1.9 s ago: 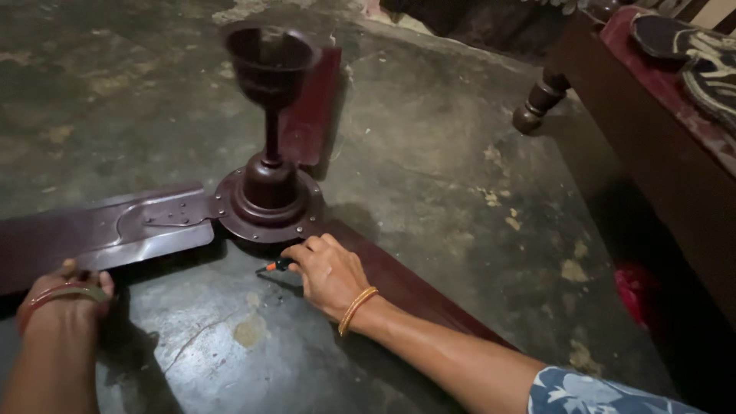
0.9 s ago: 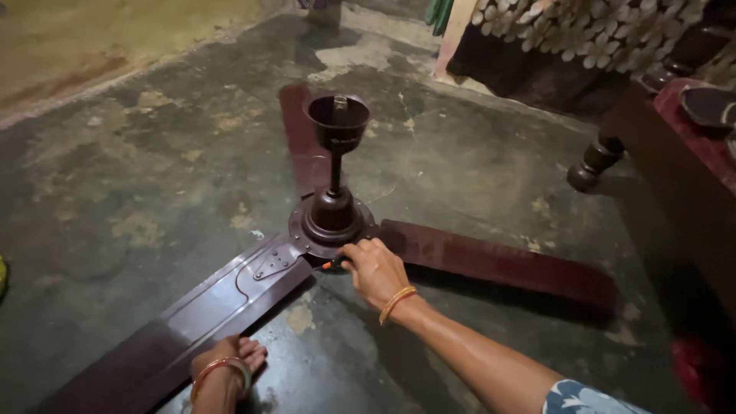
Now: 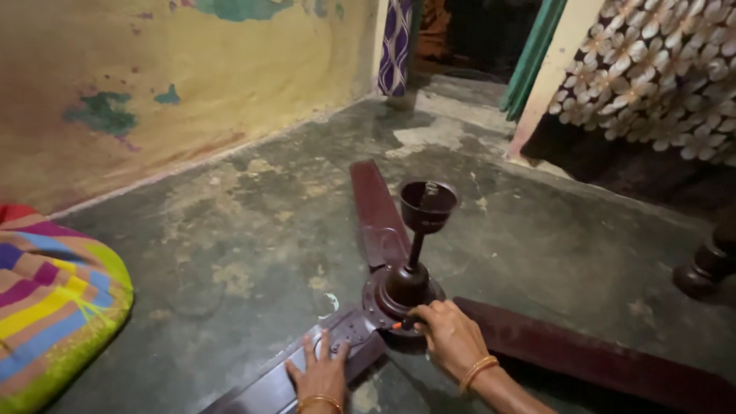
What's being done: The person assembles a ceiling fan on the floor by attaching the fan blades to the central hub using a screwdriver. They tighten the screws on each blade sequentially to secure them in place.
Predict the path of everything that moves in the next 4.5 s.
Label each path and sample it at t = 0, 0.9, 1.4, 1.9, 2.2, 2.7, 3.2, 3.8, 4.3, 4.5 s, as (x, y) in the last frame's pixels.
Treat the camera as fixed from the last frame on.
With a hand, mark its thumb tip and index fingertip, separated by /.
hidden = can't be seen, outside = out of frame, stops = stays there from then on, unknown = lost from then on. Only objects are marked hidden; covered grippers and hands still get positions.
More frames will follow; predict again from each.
small orange and black screwdriver: (403, 324) (394, 304) (387, 291) (392, 301) (386, 289) (385, 294) (380, 298) (382, 295) (381, 294) (375, 299)
left hand: (335, 364)/(347, 342) (352, 358)/(369, 330) (356, 362)/(369, 333) (360, 358)/(370, 333) (356, 352)/(364, 324) (358, 357)/(367, 324) (361, 361)/(370, 323) (360, 357)/(370, 322) (359, 349)/(369, 325) (359, 349)/(368, 325)
right hand: (418, 327)/(412, 315) (408, 299)/(403, 294) (390, 284)/(390, 277) (398, 284)/(400, 282) (396, 282)/(394, 278) (395, 285)/(394, 282) (391, 286)/(391, 284) (391, 283)/(395, 283) (380, 287)/(385, 284) (380, 288)/(385, 287)

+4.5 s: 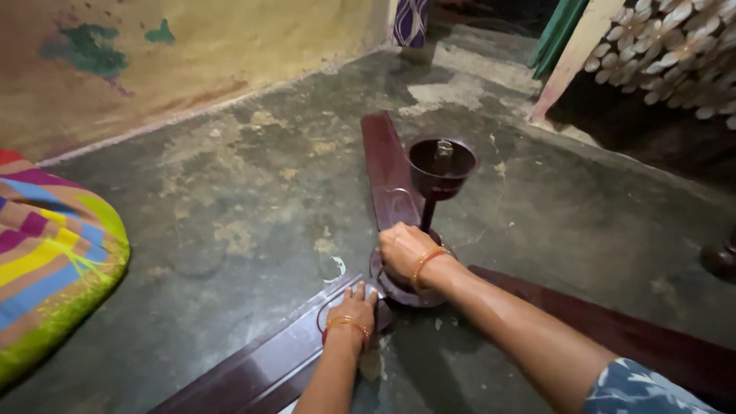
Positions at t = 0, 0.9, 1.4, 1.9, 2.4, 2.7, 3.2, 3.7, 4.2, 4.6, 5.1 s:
small orange and black screwdriver: (383, 267) (397, 261) (394, 262) (385, 269) (386, 267) (385, 268) (409, 276) (403, 276) (404, 275) (397, 276) (397, 278)
left hand: (364, 314)/(375, 291) (367, 318)/(377, 287) (369, 306)/(373, 291) (371, 316)/(374, 291) (373, 307)/(374, 293) (373, 304)/(374, 290) (372, 323)/(376, 289) (373, 310)/(381, 288) (372, 312)/(381, 287) (375, 321)/(380, 287) (375, 325)/(380, 287)
right hand: (389, 256)/(394, 254) (410, 245)/(416, 244) (414, 264)/(413, 258) (393, 259)/(401, 253) (390, 262)/(395, 254) (392, 259)/(403, 250) (429, 274)/(417, 263) (417, 274)/(410, 268) (420, 271)/(410, 265) (406, 267)/(408, 264) (404, 269)/(411, 269)

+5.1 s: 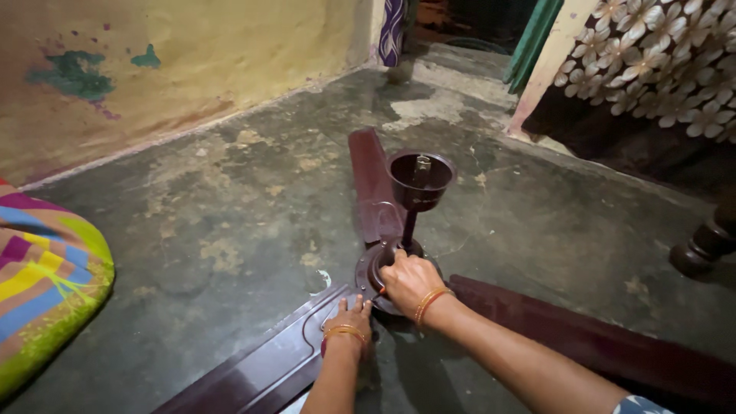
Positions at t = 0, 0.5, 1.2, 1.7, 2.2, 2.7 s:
maroon ceiling fan: (396, 270) (397, 266) (400, 269) (406, 312) stops
left hand: (363, 339)/(368, 300) (361, 332)/(367, 298) (365, 338)/(373, 298) (384, 311)/(382, 278) (395, 378)/(391, 334) outside/(350, 373)
right hand: (389, 280)/(396, 281) (406, 289)/(411, 290) outside outside outside/(502, 383) outside/(493, 389)

